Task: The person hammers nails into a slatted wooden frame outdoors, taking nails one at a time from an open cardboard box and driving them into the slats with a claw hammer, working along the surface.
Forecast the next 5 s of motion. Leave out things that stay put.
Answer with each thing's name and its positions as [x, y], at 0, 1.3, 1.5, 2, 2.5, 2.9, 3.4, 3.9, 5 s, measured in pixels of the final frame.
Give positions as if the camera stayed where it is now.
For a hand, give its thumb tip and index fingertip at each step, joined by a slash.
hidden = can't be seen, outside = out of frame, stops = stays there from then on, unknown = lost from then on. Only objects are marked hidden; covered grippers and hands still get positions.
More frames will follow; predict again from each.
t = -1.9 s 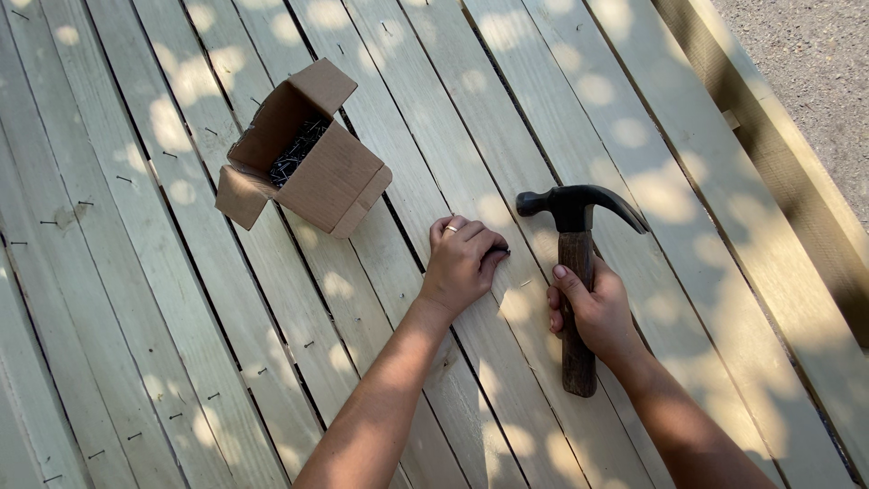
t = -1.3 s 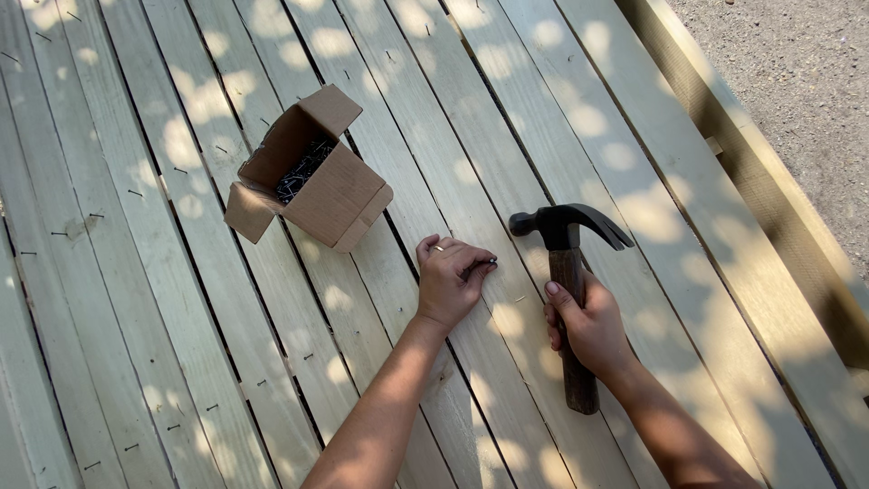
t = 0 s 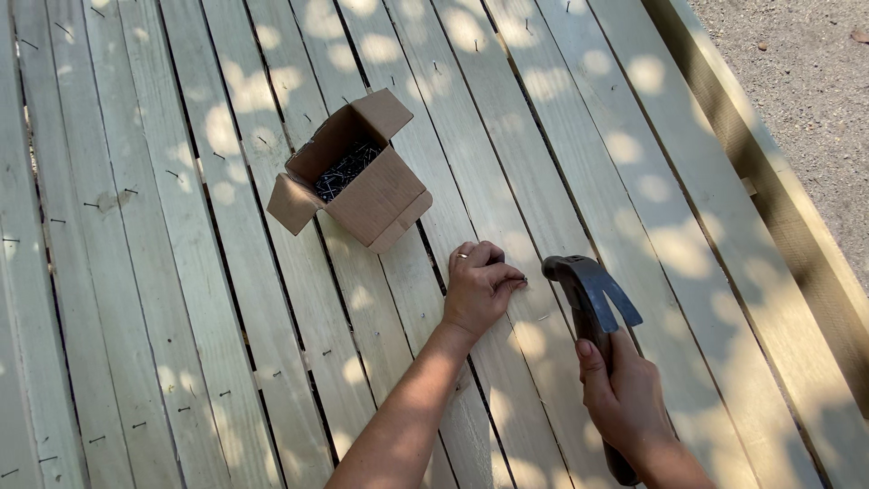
claw hammer with wooden handle: [597, 336] [605, 348] [625, 343] [635, 325] [629, 327] [628, 327] [638, 328] [681, 320] [622, 320]
small dark nail: hidden hidden [359, 131] [540, 234] [547, 258] [553, 263] [559, 263] [540, 273] [540, 273]
left hand: [522, 284]/[517, 278] [337, 160]/[350, 156] [366, 141]/[365, 138] [548, 240]/[555, 237] [559, 265]/[571, 242] [562, 265]/[577, 242] [565, 269]/[577, 229] [554, 250]/[560, 213] [337, 166]/[346, 150]
right hand: [583, 342]/[587, 359] [599, 346]/[588, 362] [622, 342]/[606, 355] [631, 318]/[616, 333] [621, 323]/[615, 334] [618, 324]/[614, 336] [631, 333]/[625, 347] [661, 342]/[650, 342] [617, 322]/[607, 338]

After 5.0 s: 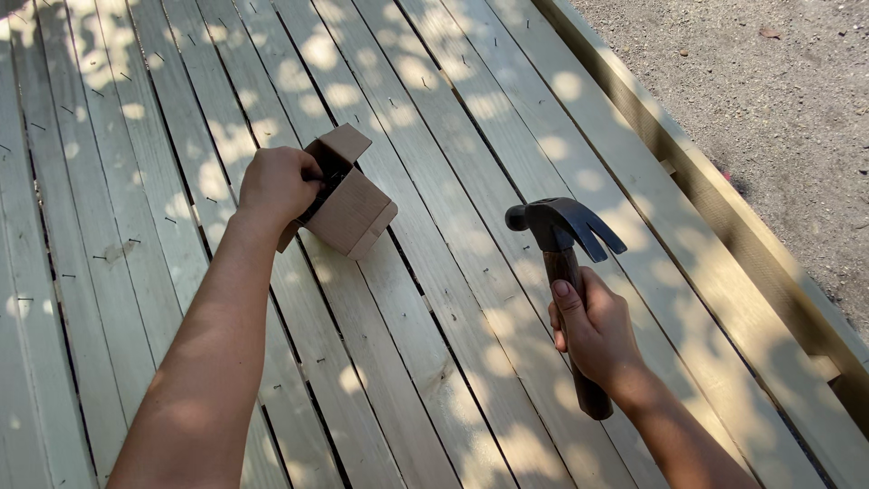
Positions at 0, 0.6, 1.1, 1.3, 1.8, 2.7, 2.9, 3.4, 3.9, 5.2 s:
claw hammer with wooden handle: [563, 278] [616, 276] [619, 284] [617, 284] [615, 283] [612, 281] [622, 274] [657, 258] [587, 249] [628, 278]
small dark nail: hidden [532, 206] [562, 224] [567, 225] [570, 228] [572, 230] [572, 230] [575, 224] [575, 224] hidden
left hand: [313, 188]/[319, 175] [531, 212]/[533, 197] [552, 227]/[555, 219] [558, 228]/[560, 220] [560, 231]/[563, 230] [559, 239]/[556, 204] [559, 238]/[558, 204] [519, 212]/[519, 201] [316, 199]/[322, 184] [451, 174]/[455, 169]
right hand: [557, 280]/[556, 298] [613, 265]/[604, 287] [611, 276]/[605, 296] [609, 276]/[604, 296] [605, 275]/[604, 296] [601, 276]/[604, 293] [607, 281]/[612, 294] [637, 256]/[629, 268] [584, 240]/[572, 264] [624, 261]/[610, 286]

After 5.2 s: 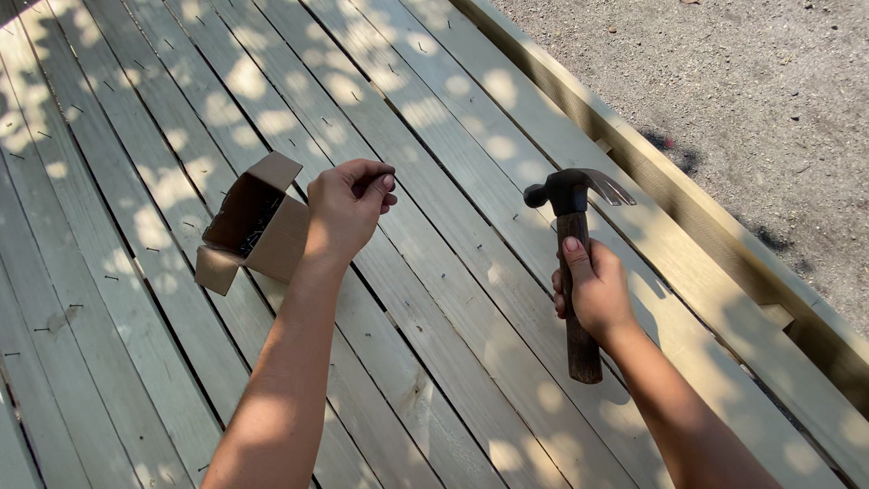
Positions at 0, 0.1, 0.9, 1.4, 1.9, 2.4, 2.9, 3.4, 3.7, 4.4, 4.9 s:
claw hammer with wooden handle: [574, 251] [594, 243] [606, 247] [606, 246] [605, 246] [599, 222] [646, 181] [591, 222] [627, 200] [474, 204] [440, 247]
small dark nail: [391, 174] [439, 190] [533, 203] [534, 205] [534, 207] [540, 206] [542, 208] [546, 208] [538, 208] stops
left hand: [385, 178]/[390, 172] [445, 188]/[442, 162] [539, 191]/[539, 187] [539, 191]/[540, 188] [540, 202]/[542, 188] [541, 197]/[538, 162] [544, 199]/[536, 166] [546, 198]/[539, 161] [508, 186]/[514, 136] [244, 218]/[247, 204] [269, 200]/[281, 194]
right hand: [567, 236]/[560, 262] [592, 230]/[581, 254] [608, 234]/[592, 257] [608, 237]/[592, 258] [603, 236]/[589, 255] [585, 220]/[589, 241] [642, 191]/[631, 215] [582, 216]/[593, 234] [609, 212]/[608, 207] [473, 201]/[465, 226] [437, 242]/[440, 269]

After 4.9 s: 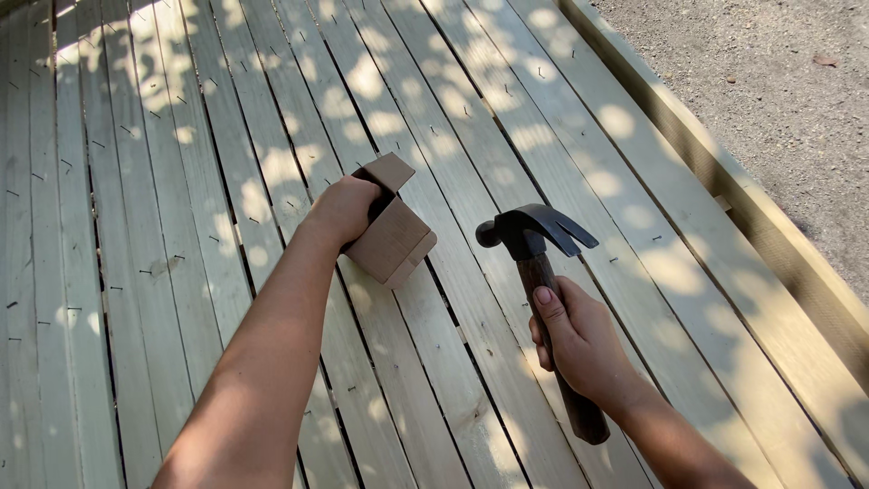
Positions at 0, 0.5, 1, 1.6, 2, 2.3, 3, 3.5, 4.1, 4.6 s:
claw hammer with wooden handle: [540, 292] [689, 294] [734, 302] [734, 303] [749, 290] [739, 277] [772, 268] [704, 284] [593, 295] outside
open cardboard box of nails: [384, 224] [384, 224] [384, 224] [384, 224] [384, 224] [384, 224] [384, 224] [384, 224] [370, 224] [753, 387]
small dark nail: hidden [519, 169] [693, 225] [701, 227] [703, 229] [703, 232] [707, 227] stops
left hand: [366, 205]/[377, 200] [511, 172]/[509, 161] [678, 224]/[670, 216] [685, 229]/[685, 220] [688, 236]/[685, 228] [690, 236]/[686, 229] [639, 210]/[665, 177] [512, 247]/[525, 219] [370, 249]/[364, 245] [685, 391]/[699, 389]
right hand: [540, 287]/[534, 314] [689, 279]/[671, 307] [727, 294]/[732, 314] [728, 300]/[733, 318] [745, 288]/[737, 312] [735, 270]/[733, 298] [764, 276]/[766, 267] [707, 279]/[689, 306] [588, 284]/[588, 313] outside

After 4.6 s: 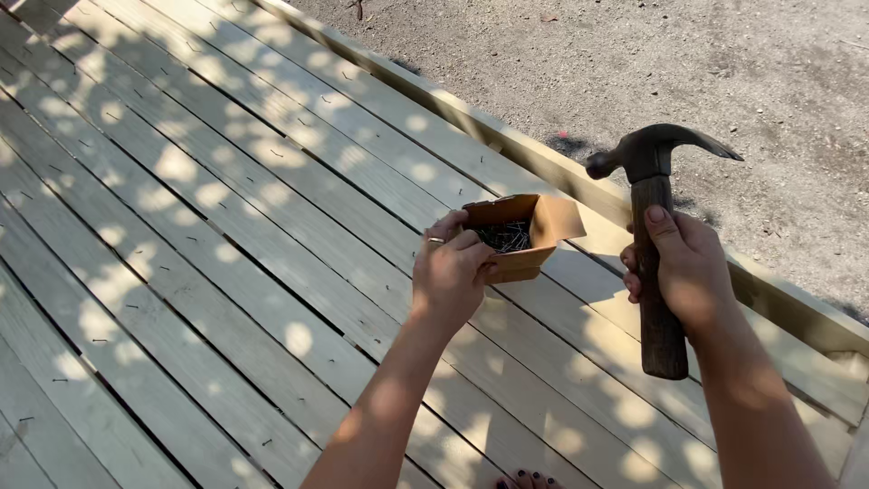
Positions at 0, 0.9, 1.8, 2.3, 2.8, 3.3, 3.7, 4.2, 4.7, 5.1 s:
claw hammer with wooden handle: [653, 224] [630, 337] [539, 230] [556, 271] [546, 277] [586, 397] [573, 386] [564, 376] [577, 392] [587, 397]
open cardboard box of nails: [516, 236] [761, 348] [761, 348] [761, 348] [761, 348] [761, 348] [727, 381] [809, 482] outside [855, 477]
left hand: [487, 263]/[492, 256] [511, 291]/[502, 263] [491, 220]/[493, 193] [582, 229]/[605, 227] [684, 266]/[702, 258] [726, 383]/[739, 386] [758, 423]/[708, 393] [713, 474]/outside [731, 450]/[738, 453] [774, 471]/[776, 472]
right hand: [653, 206]/[635, 232] [613, 345]/[629, 339] [534, 252]/[547, 238] [570, 342]/[577, 299] [548, 300]/[557, 289] [568, 402]/[607, 403] [555, 391]/[590, 394] [558, 409]/[584, 407] [561, 431]/[588, 427] [573, 434]/[599, 440]

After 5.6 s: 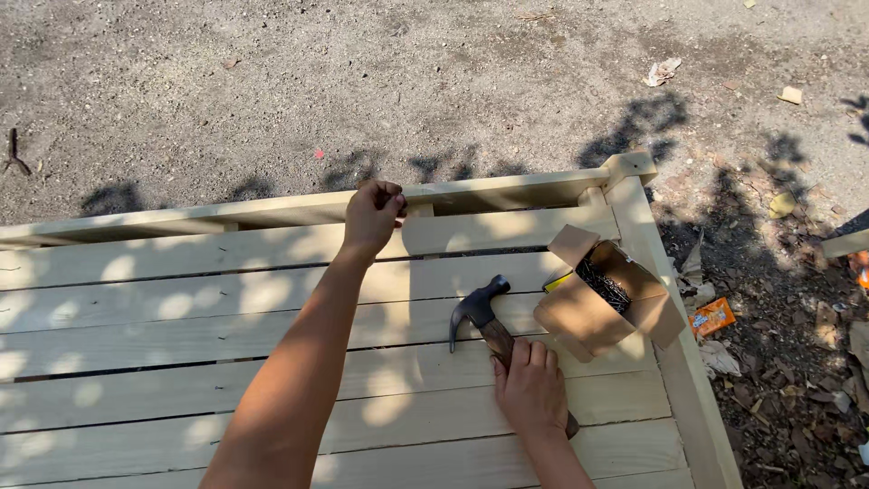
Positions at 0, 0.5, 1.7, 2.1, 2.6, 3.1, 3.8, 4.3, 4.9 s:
claw hammer with wooden handle: [502, 342] [503, 343] [475, 254] [455, 263] [474, 265] [463, 259] [457, 263] stops
small dark nail: [403, 202] [427, 223] [423, 226] [422, 229] [410, 209] stops
left hand: [402, 195]/[402, 189] [432, 231]/[427, 226] [435, 235]/[433, 228] [439, 236]/[432, 231] [425, 233]/[429, 220] [370, 274]/[346, 253] [271, 306]/[218, 290] [286, 302]/[233, 288] [290, 307]/[238, 295]
right hand: [494, 363]/[520, 346] [498, 364]/[524, 347] [462, 269]/[478, 279] [449, 266]/[466, 272] [461, 277]/[476, 285] [450, 273]/[472, 240] [301, 303]/[270, 237] [296, 309]/[271, 238] [314, 293]/[294, 230]

